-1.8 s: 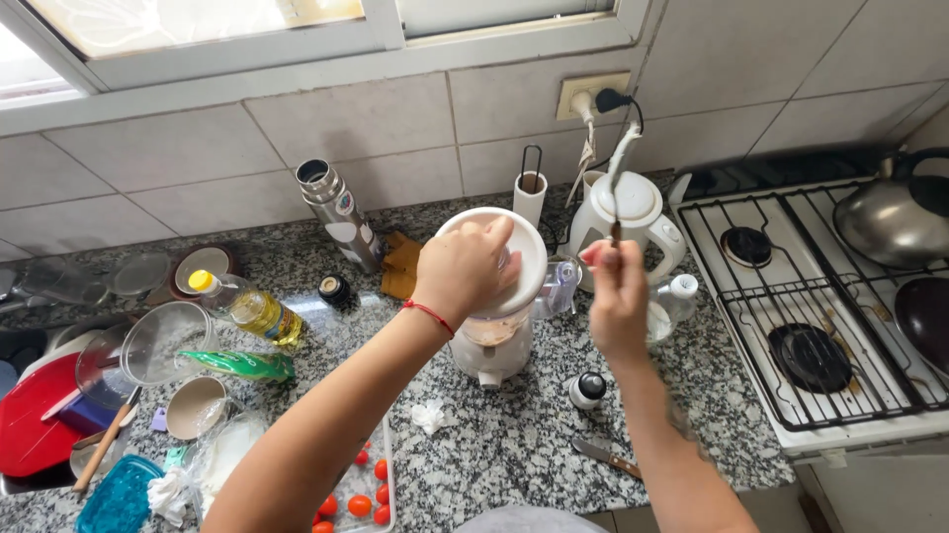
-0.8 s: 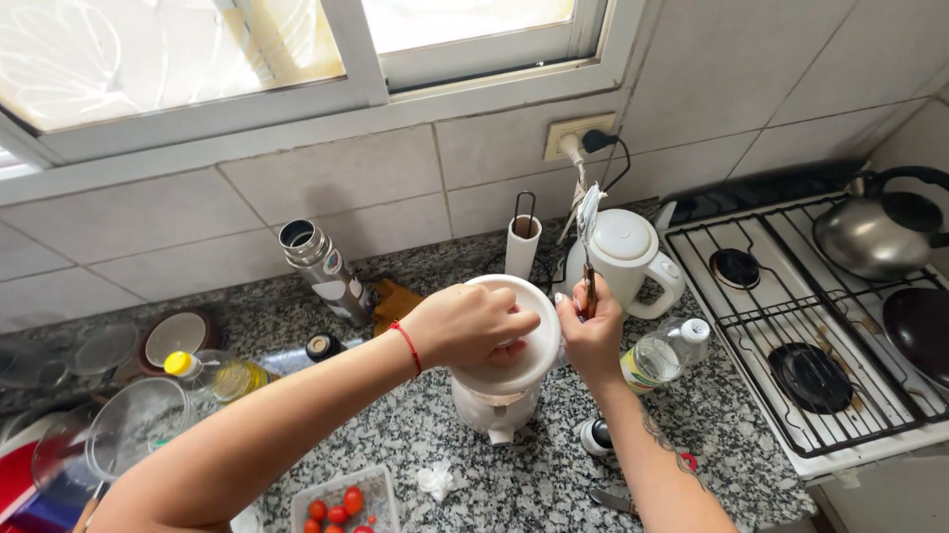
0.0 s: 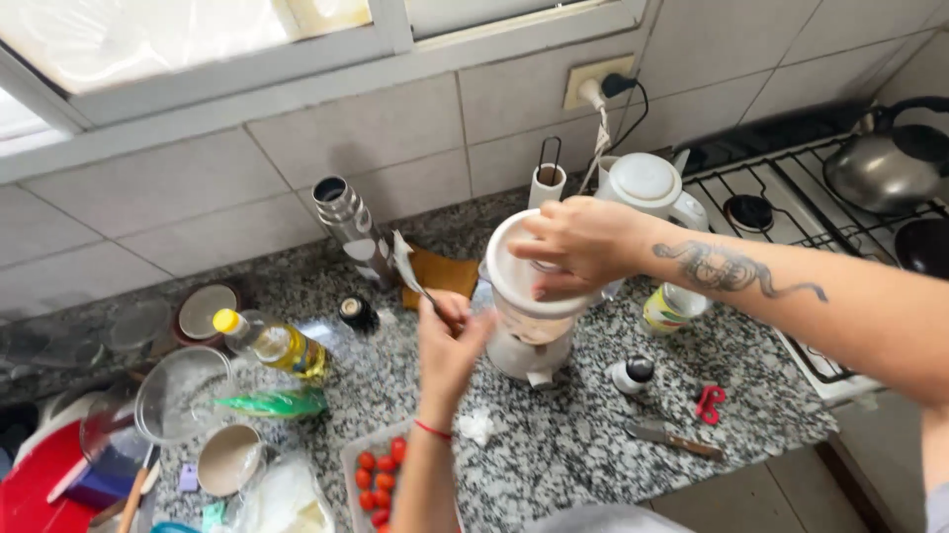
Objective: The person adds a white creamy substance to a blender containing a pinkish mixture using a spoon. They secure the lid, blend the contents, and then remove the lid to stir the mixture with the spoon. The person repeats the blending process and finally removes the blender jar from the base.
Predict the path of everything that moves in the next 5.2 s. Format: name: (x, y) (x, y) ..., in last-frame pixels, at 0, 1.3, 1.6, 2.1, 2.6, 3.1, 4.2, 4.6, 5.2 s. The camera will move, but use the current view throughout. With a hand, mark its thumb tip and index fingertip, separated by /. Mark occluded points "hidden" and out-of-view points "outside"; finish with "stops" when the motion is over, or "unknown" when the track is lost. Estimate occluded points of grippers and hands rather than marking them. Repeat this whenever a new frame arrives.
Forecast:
white round blender lid: (541, 264) (549, 266) (549, 266) (547, 270) (554, 278) (552, 271) stops
wooden-handled metal spoon: (424, 290) (386, 379) (398, 369) (464, 284) (479, 301) (458, 294) (432, 370) (440, 400) (449, 403)
crumpled white paper napkin: (476, 428) (475, 432) hidden hidden hidden hidden (538, 431) (505, 422) (509, 426)
left hand: (488, 313)/(455, 317) (441, 387)/(412, 400) (451, 376)/(424, 386) (544, 334)/(475, 304) (560, 330)/(493, 260) (544, 348)/(478, 292) (441, 384)/(453, 392) (489, 426)/(464, 429) (502, 429)/(475, 421)
right hand: (530, 298)/(517, 252) (482, 455)/(472, 448) (591, 293)/(595, 289) (549, 293)/(518, 248) (527, 283)/(531, 263) (517, 284)/(527, 242) (550, 430)/(548, 426) (514, 429)/(514, 411) (514, 436)/(512, 423)

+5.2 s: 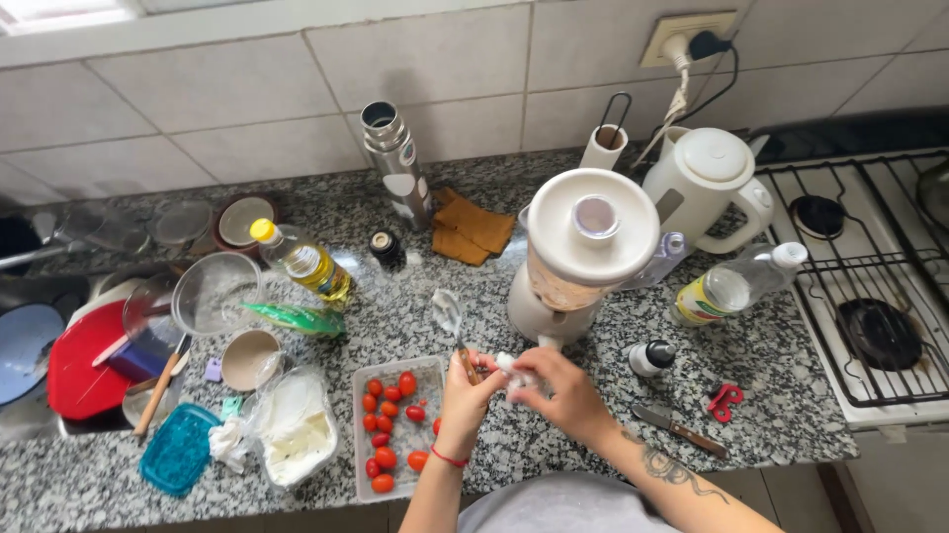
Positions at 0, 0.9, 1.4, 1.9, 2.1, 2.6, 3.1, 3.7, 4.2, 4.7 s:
wooden-handled metal spoon: (458, 341) (345, 386) (406, 309) (513, 242) (493, 245) (520, 258) (345, 302) (280, 379) (445, 364) (485, 362)
orange cloth: (470, 228) (467, 244) (639, 164) (593, 198) (614, 208) (626, 234) (626, 216) (391, 365) (477, 195) (477, 195)
crumpled white paper napkin: (513, 373) (531, 388) stops
left hand: (505, 375)/(481, 363) (392, 411)/(374, 416) (466, 343)/(448, 333) (581, 294)/(525, 270) (596, 302)/(524, 248) (598, 291)/(528, 232) (396, 295)/(387, 310) (372, 376)/(333, 378) (455, 371)/(476, 327) (493, 403)/(490, 370)
right hand: (516, 383)/(517, 371) (458, 266)/(461, 268) (681, 212)/(680, 215) (587, 256)/(570, 203) (581, 257)/(567, 216) (563, 239)/(571, 210) (465, 282)/(497, 301) (409, 387)/(403, 352) (480, 393)/(474, 383) (503, 403)/(491, 396)

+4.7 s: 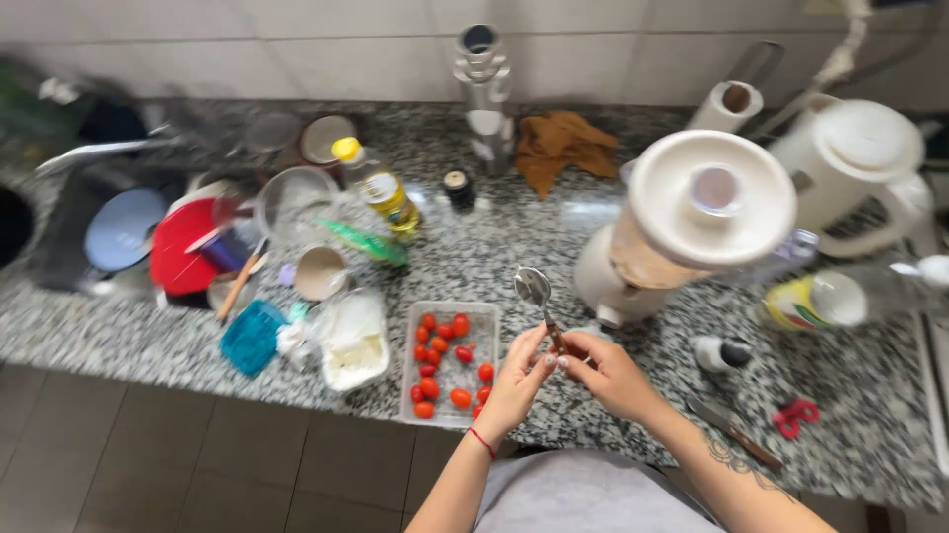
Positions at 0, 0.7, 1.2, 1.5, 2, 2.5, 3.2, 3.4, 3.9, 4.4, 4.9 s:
white round blender lid: (712, 197) (712, 197) (712, 197) (712, 197) (712, 197) (712, 197) (712, 197) (691, 208) (692, 198) (697, 193) (728, 206)
wooden-handled metal spoon: (546, 314) (387, 348) hidden hidden hidden hidden (381, 354) stops
white paper towel sheet: hidden hidden hidden hidden (641, 162) (543, 204) (708, 184) (709, 212) (683, 236) (657, 219) (476, 281)
left hand: (545, 356)/(547, 323) (429, 386)/(437, 386) (644, 119)/(639, 120) (724, 134)/(714, 94) (645, 136)/(641, 129) (516, 201)/(513, 213) (689, 229)/(610, 127) (697, 294)/(626, 165) (704, 285)/(633, 171) (711, 286)/(635, 182) (587, 313)/(590, 305)
right hand: (556, 358)/(544, 349) (429, 376)/(415, 362) (875, 108)/(892, 89) (741, 69)/(751, 64) (723, 83)/(717, 68) (727, 71)/(728, 72) (804, 111)/(794, 93) (726, 193)/(706, 169) (672, 213)/(686, 185) (662, 207)/(690, 161) (493, 309)/(514, 226)

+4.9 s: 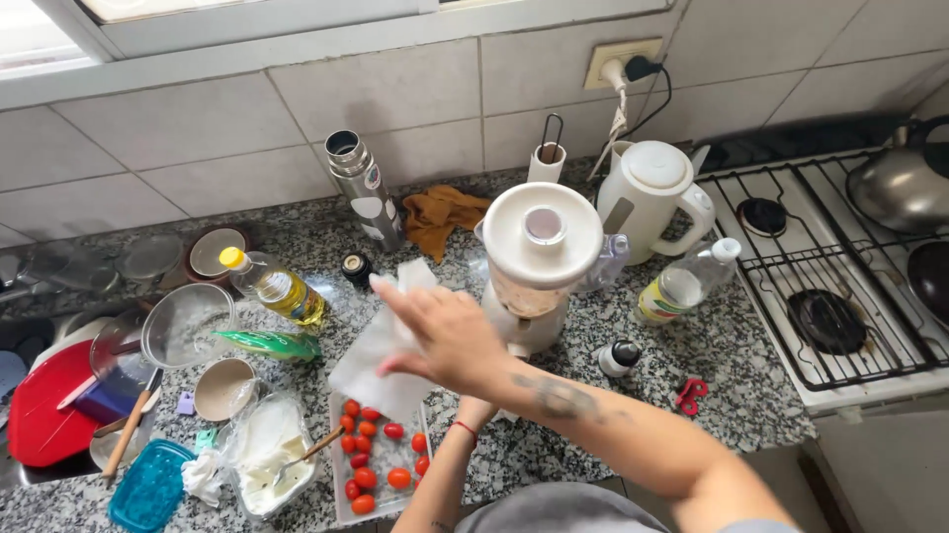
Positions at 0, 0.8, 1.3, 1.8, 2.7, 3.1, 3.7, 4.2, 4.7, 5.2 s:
white paper towel sheet: (385, 352) (424, 316) stops
left hand: (492, 355)/(495, 348) (520, 356)/(530, 364) (531, 361)/(511, 367) (535, 349)/(527, 365) (493, 368)/(493, 376) (399, 419)/(409, 423) (445, 410)/(450, 414) (448, 408)/(455, 413) stops
right hand: (387, 369)/(389, 292) (629, 207)/(621, 211) (610, 231)/(608, 270) (605, 216)/(599, 248) (632, 216)/(615, 232) (675, 260)/(655, 257) (622, 279)/(637, 244) (618, 283)/(636, 243) stops

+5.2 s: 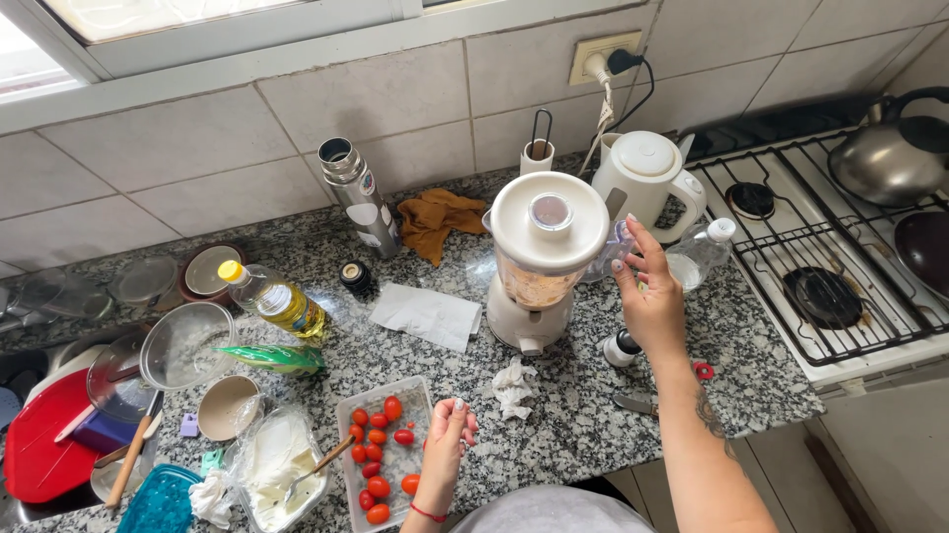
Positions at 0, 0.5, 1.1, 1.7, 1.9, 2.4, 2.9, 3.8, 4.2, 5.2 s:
left hand: (460, 403)/(469, 409) (461, 402)/(469, 408) (462, 402)/(470, 408) (461, 403)/(469, 409) (462, 402)/(469, 409) (461, 401)/(469, 408) (461, 402)/(469, 409) (463, 399)/(472, 406) (482, 388)/(496, 392) (508, 344)/(513, 365)

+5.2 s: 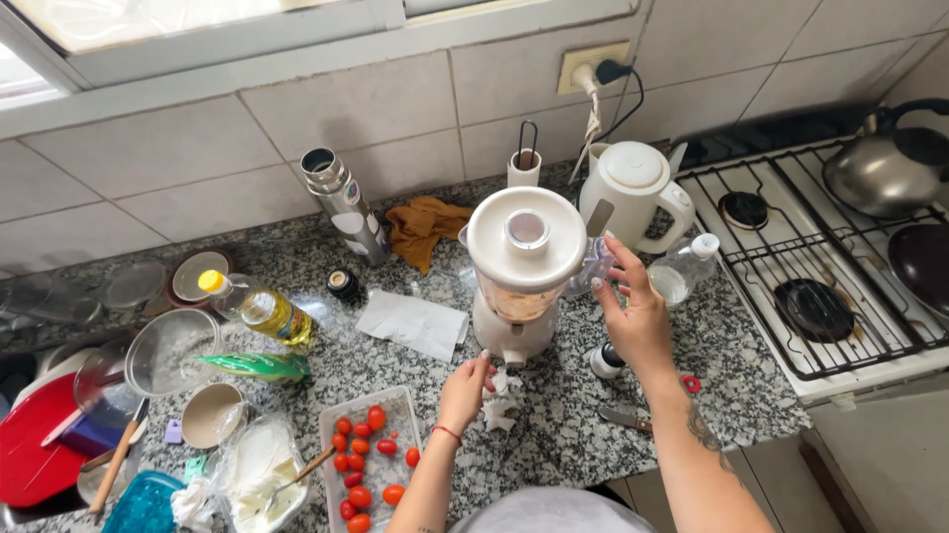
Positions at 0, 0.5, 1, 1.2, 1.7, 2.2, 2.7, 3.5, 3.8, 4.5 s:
white round blender lid: (525, 237) (538, 238) (544, 233) (449, 183) (439, 333) stops
wooden-handled metal spoon: (298, 477) (298, 477) (298, 477) (298, 477) (298, 477) (296, 480) (312, 472) (560, 216) (507, 256) hidden
left hand: (490, 357)/(495, 377) (546, 256)/(533, 211) (558, 229)/(559, 189) (474, 195)/(438, 162) (455, 331)/(433, 312) outside/(297, 531) (293, 531)/(283, 527) (504, 348)/(421, 276) (552, 298)/(469, 225) (550, 286)/(476, 228)
right hand: (594, 283)/(608, 239) (601, 237)/(592, 244) (601, 240)/(592, 263) (601, 239)/(592, 264) (603, 241)/(596, 250) (338, 461)/(314, 448) (349, 467)/(342, 462) (610, 223)/(590, 207) (541, 256)/(541, 257) (525, 267)/(527, 273)

